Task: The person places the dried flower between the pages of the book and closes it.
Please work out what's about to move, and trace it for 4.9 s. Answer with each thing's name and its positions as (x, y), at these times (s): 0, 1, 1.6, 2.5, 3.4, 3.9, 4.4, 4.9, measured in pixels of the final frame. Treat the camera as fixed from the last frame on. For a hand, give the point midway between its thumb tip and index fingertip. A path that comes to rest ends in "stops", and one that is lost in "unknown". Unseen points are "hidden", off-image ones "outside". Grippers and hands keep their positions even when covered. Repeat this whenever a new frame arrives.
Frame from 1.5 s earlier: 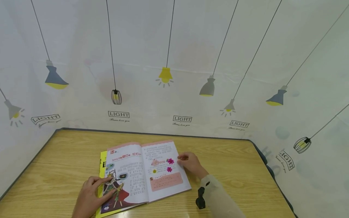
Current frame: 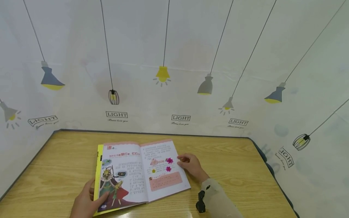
yellow children's book: (144, 174) (145, 172) (151, 170) (158, 169) (159, 164) (160, 164) (163, 166) (163, 167)
left hand: (107, 181) (118, 173) (137, 168) (158, 165) (171, 164) (169, 175) (161, 184) (159, 186)
right hand: (178, 157) (178, 157) (178, 157) (179, 150) (163, 140) (169, 142) (176, 147) (178, 152)

